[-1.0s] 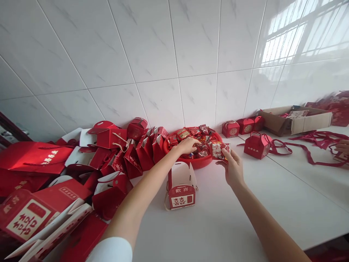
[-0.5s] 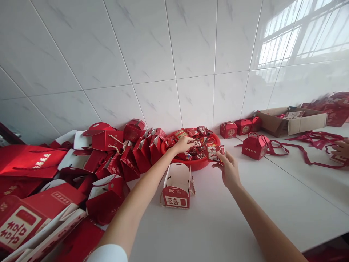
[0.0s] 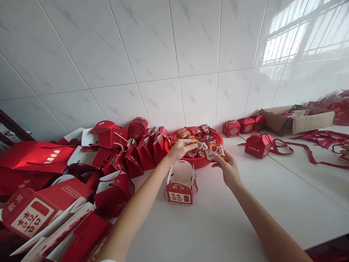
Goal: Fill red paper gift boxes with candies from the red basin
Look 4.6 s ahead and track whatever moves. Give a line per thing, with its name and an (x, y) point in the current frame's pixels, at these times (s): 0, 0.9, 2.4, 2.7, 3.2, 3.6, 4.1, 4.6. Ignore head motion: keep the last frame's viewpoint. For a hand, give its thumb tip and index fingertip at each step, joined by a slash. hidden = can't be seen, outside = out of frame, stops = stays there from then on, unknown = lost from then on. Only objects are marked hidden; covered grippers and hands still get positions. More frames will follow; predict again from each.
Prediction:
red and yellow snack packet: hidden hidden (203, 159) (203, 159) (198, 162) (198, 164) (195, 160) (182, 158)
red and white candy packet: (215, 153) (206, 159) (185, 176) hidden hidden hidden hidden hidden
small red wrapped candy: (200, 146) (183, 157) hidden hidden hidden hidden hidden hidden
left hand: (201, 145)/(201, 146) (180, 158)/(181, 156) (180, 176)/(184, 177) (182, 166)/(188, 163) (187, 163)/(190, 148) (190, 160)/(192, 157) (189, 162)/(189, 154) (182, 154)/(184, 151)
right hand: (213, 152)/(213, 151) (210, 157)/(207, 159) (206, 162)/(202, 165) (206, 163)/(201, 158) (202, 166)/(203, 154) (204, 166)/(204, 158) (208, 161)/(207, 166) (195, 172)/(189, 175)

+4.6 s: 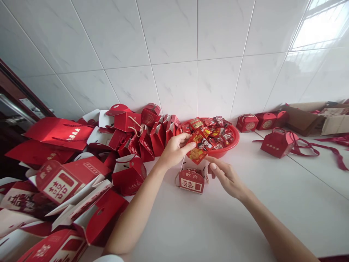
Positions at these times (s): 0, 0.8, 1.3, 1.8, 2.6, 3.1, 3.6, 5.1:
red gift box with double-happiness label and rope handles: (193, 176) (192, 171) (191, 172) (191, 174) (193, 179) (192, 175) (194, 171) (199, 170)
red and yellow snack packet: (198, 147) (181, 164) (187, 171) (188, 177) hidden hidden hidden (181, 166)
left hand: (199, 143)/(200, 140) (185, 156)/(183, 158) (189, 165)/(190, 170) (195, 176)/(193, 175) (197, 186)/(199, 182) (198, 174)/(197, 174) unknown
right hand: (212, 163)/(203, 165) (209, 173)/(206, 175) (210, 173)/(206, 176) (209, 175)/(204, 178) (209, 176)/(205, 178) (211, 172)/(206, 172) (212, 169)/(208, 169) (216, 168)/(211, 169)

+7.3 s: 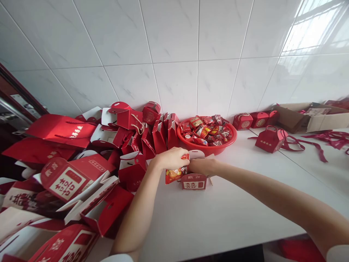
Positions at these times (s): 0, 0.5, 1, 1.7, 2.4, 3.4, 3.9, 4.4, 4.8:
red gift box with double-happiness label and rope handles: hidden (197, 180) (199, 178) (203, 175) (203, 175) (206, 179) (203, 177) (199, 175) (200, 174)
red and yellow snack packet: (177, 170) (175, 178) (181, 183) (200, 148) (210, 140) (208, 156) (211, 168) (198, 170) (197, 170)
left hand: (187, 163)/(182, 164) (188, 169)/(180, 169) (195, 171)/(185, 175) (206, 139)/(206, 139) (204, 143)/(200, 149) (199, 191)/(207, 168) unknown

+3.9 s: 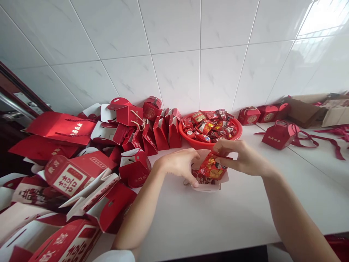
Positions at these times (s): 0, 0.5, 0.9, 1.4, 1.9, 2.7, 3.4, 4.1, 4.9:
red gift box with double-happiness label and rope handles: (203, 176) (200, 173) (201, 173) (200, 170) (201, 171) (200, 175) (202, 176) (199, 173) (199, 170)
red and yellow snack packet: (212, 167) (199, 168) (198, 168) (198, 169) (198, 169) hidden hidden hidden hidden
right hand: (214, 159)/(214, 159) (202, 160)/(197, 165) (202, 168)/(200, 176) (211, 152)/(208, 154) (212, 167)/(209, 158) (207, 175)/(203, 167) (207, 174)/(203, 169) (210, 167)/(205, 163) (211, 153)/(217, 160)

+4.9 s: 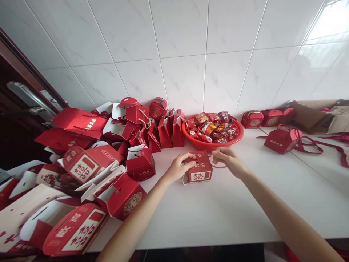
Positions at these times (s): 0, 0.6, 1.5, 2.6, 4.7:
red gift box with double-happiness label and rope handles: (199, 167) (200, 168) (210, 161) (282, 145) (295, 145)
left hand: (195, 162)/(196, 160) (189, 147)/(190, 140) (221, 134)/(220, 126) (237, 183)/(229, 185) (252, 227)/(239, 221)
right hand: (211, 152)/(217, 159) (198, 163)/(204, 159) (204, 141)/(210, 146) (306, 112)/(304, 115) (280, 147)/(288, 151)

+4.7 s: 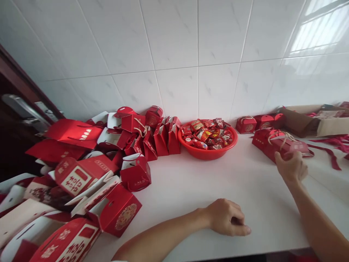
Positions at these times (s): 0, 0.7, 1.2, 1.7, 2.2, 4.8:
small red gift box with red cord handle: (135, 172) (135, 172) (152, 175) (200, 174) (197, 182) (192, 183)
left hand: (250, 237)/(237, 231) (149, 164)/(152, 159) (154, 162)/(161, 164) (206, 174)/(208, 184) (202, 164)/(193, 176) unknown
right hand: (273, 152)/(280, 155) (226, 171)/(225, 174) (212, 172)/(210, 175) (205, 163)/(206, 161) (210, 161)/(211, 162) (207, 164)/(207, 175)

